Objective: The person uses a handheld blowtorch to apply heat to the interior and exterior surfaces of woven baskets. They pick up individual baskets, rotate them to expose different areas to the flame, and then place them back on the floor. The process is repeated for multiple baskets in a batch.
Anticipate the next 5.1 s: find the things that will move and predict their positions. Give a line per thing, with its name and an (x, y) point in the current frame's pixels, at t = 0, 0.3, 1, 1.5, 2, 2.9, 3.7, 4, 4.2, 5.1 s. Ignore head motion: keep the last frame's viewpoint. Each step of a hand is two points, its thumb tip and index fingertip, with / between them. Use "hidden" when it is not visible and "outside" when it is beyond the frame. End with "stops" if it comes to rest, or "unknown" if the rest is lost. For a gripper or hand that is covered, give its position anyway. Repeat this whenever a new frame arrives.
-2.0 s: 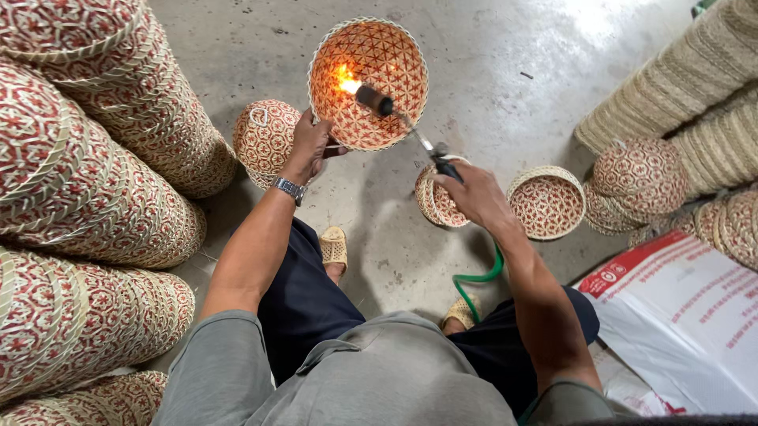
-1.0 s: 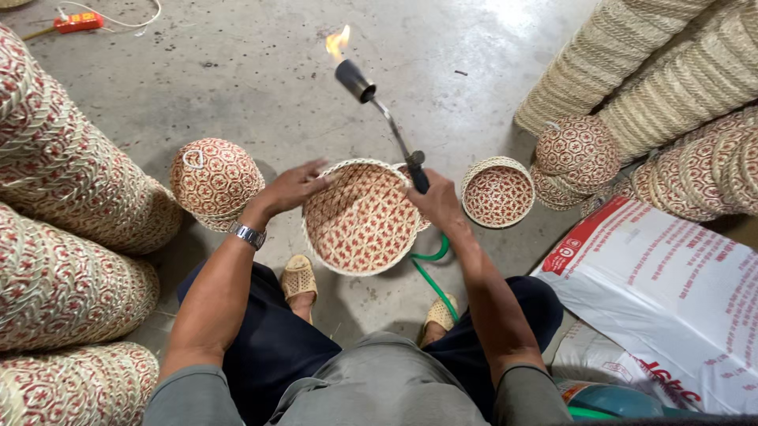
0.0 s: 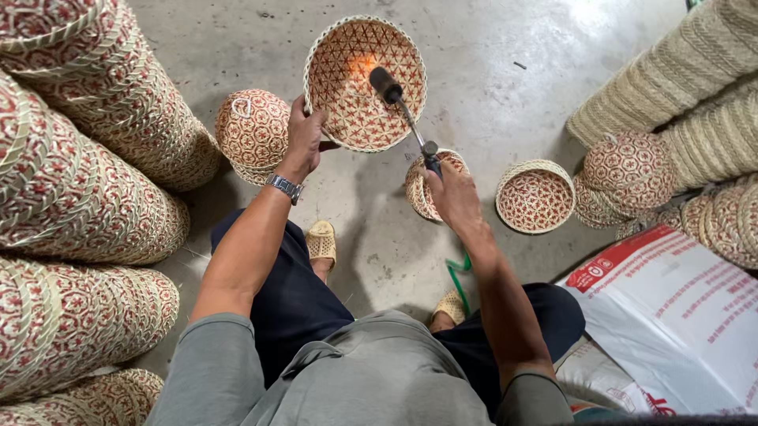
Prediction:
gas blowtorch with green hose: (412, 125) (415, 119) (438, 137) (411, 143) (433, 159) (458, 143) (450, 169) (436, 173) (434, 169) (461, 152)
domed woven basket lid with white loop: (366, 84) (354, 71) (346, 70) (353, 72) (337, 70) (341, 120) (343, 140) (339, 135) (333, 133) (330, 126)
left hand: (325, 109)/(312, 90) (319, 102)/(299, 81) (314, 103)/(293, 78) (314, 102)/(293, 77) (295, 90)/(275, 73) (299, 98)/(290, 92) (326, 116)/(326, 89) (335, 124)/(331, 103) (331, 129)/(330, 106) (271, 92)/(279, 92)
right hand: (423, 172)/(434, 172) (426, 164)/(438, 169) (462, 181)/(471, 200) (431, 181)/(445, 198) (458, 210)/(466, 226) (493, 190)/(495, 217) (485, 212)/(489, 233) (470, 214)/(474, 233) (467, 210)/(469, 230) (494, 197)/(496, 217)

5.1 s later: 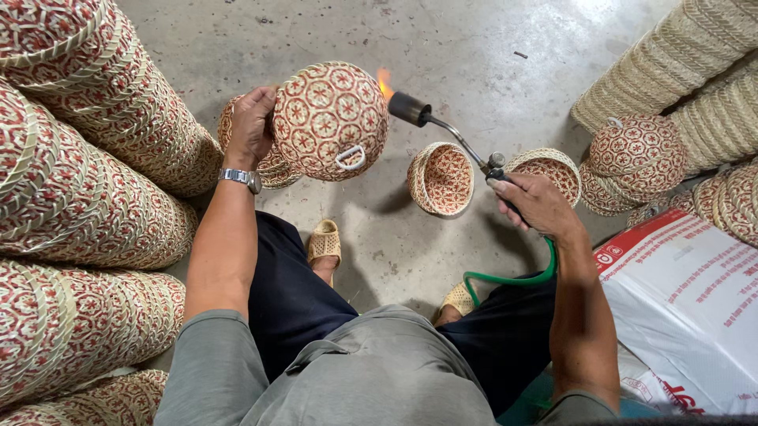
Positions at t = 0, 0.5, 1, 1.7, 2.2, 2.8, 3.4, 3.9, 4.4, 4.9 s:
gas blowtorch with green hose: (459, 140) (452, 136) (433, 149) (425, 145) (419, 135) (408, 156) (438, 154) (453, 129) (404, 137) (475, 128)
domed woven basket lid with white loop: (330, 121) (317, 98) (307, 89) (304, 91) (305, 86) (294, 84) (314, 92) (322, 96) (327, 89) (268, 82)
left hand: (271, 89)/(279, 90) (249, 89)/(262, 80) (243, 97)/(259, 85) (244, 84)/(253, 85) (263, 80)/(272, 77) (241, 88)/(251, 78) (276, 82)/(283, 76) (261, 81)/(272, 80) (297, 91)/(303, 88) (226, 99)/(222, 88)
right hand: (494, 183)/(497, 204) (490, 183)/(492, 205) (468, 196)/(470, 216) (463, 187)/(467, 208) (456, 177)/(463, 198) (445, 196)/(450, 212) (469, 190)/(476, 211) (485, 170)/(489, 193) (447, 178)/(453, 198) (497, 172)/(498, 194)

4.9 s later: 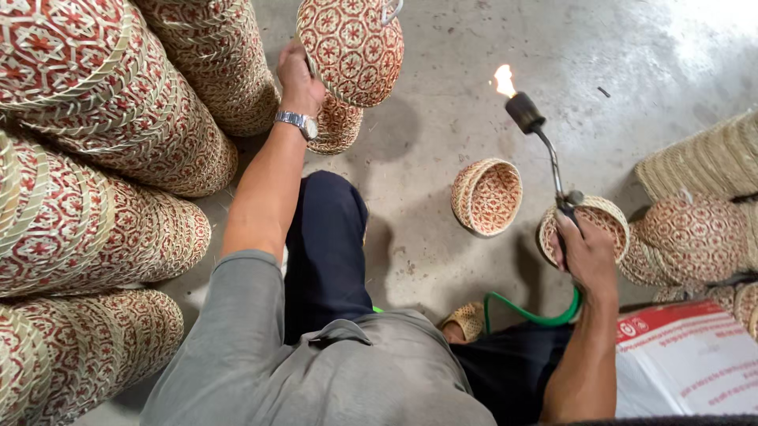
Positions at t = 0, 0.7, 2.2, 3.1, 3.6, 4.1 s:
gas blowtorch with green hose: (554, 163) (549, 142) (645, 147) (518, 153) (475, 193) (489, 218)
domed woven basket lid with white loop: (351, 45) (312, 75) stops
domed woven basket lid with white loop: (463, 195) (463, 195) (463, 195) (458, 212) (424, 236) (426, 219)
shallow red-patterned woven basket: (493, 198) (493, 198) (495, 185) (449, 189) (407, 228) (441, 257)
left hand: (302, 49)/(301, 36) (273, 90)/(279, 82) (473, 208)/(483, 210) (455, 201)/(452, 206) (433, 228)/(431, 234) (430, 223)/(415, 231)
right hand: (562, 216)/(554, 239) (559, 190)/(552, 205) (619, 192)/(610, 205) (497, 206)/(510, 207) (443, 226)/(471, 232) (464, 248)/(476, 256)

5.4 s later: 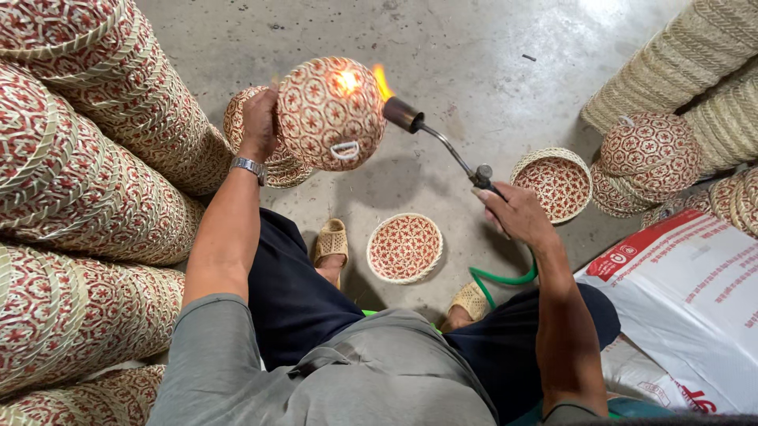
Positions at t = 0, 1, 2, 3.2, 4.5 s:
gas blowtorch with green hose: (450, 147) (452, 139) (434, 141) (430, 144) (444, 142)
domed woven basket lid with white loop: (330, 114) (325, 110) (313, 88) (307, 84) (316, 88)
left hand: (271, 84)/(283, 98) (262, 84)/(278, 90) (263, 83)/(280, 93) (251, 91)/(257, 82) (255, 92)/(270, 83)
right hand: (479, 191)/(485, 208) (480, 182)/(485, 202) (457, 179)/(466, 200) (459, 181)/(464, 200) (469, 176)/(475, 195)

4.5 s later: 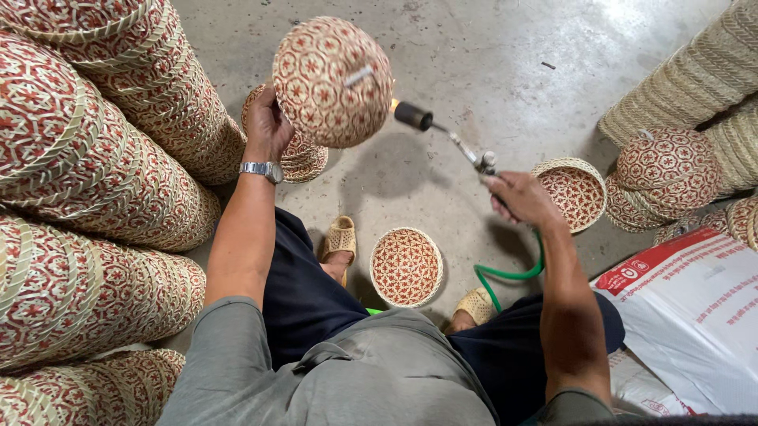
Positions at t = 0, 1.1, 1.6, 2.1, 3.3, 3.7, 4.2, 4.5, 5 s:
gas blowtorch with green hose: (459, 143) (452, 117) (416, 97) (458, 80) (412, 140) (404, 148) (439, 138) (442, 133) (419, 131)
domed woven basket lid with white loop: (333, 82) (325, 85) (366, 106) (388, 129) (367, 102) (356, 88) (345, 81) (352, 81) (368, 85)
left hand: (273, 82)/(288, 74) (346, 129)/(347, 134) (369, 163)/(376, 159) (413, 189)/(416, 177) (337, 135)/(335, 121) (333, 130)/(314, 110) (332, 122)/(301, 109) (331, 125)/(312, 106) (346, 126)/(330, 107)
right hand: (483, 179)/(488, 198) (476, 156)/(491, 178) (441, 132)/(454, 153) (435, 141)/(449, 153) (428, 180)/(444, 187) (428, 184)/(448, 190) (452, 183)/(466, 195) (460, 179)/(473, 192) (434, 170)/(449, 179)

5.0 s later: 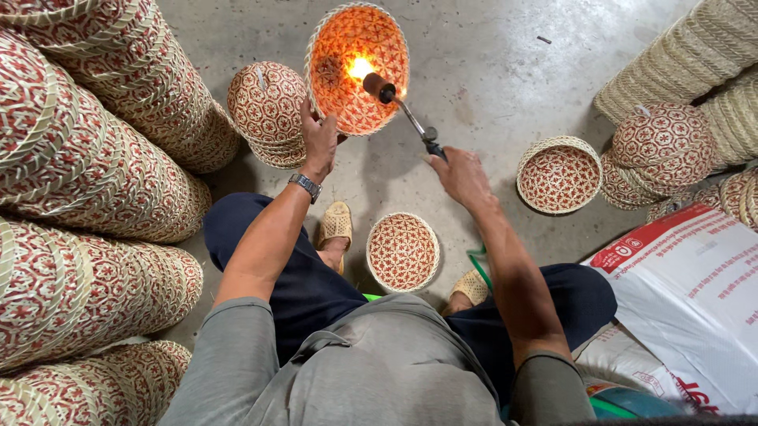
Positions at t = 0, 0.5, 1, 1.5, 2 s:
gas blowtorch with green hose: (411, 117) (430, 126) (456, 133) (461, 112) (452, 123)
domed woven basket lid with white loop: (356, 69) (371, 78) (375, 88) (383, 105) (385, 100)
left hand: (335, 113)/(318, 93) (342, 109)/(322, 90) (340, 106)/(329, 86) (345, 110)/(341, 92) (355, 125)/(342, 104)
right hand: (426, 157)/(442, 166) (449, 164)/(461, 176) (470, 173)/(484, 190) (472, 155)/(482, 179) (468, 166)/(472, 184)

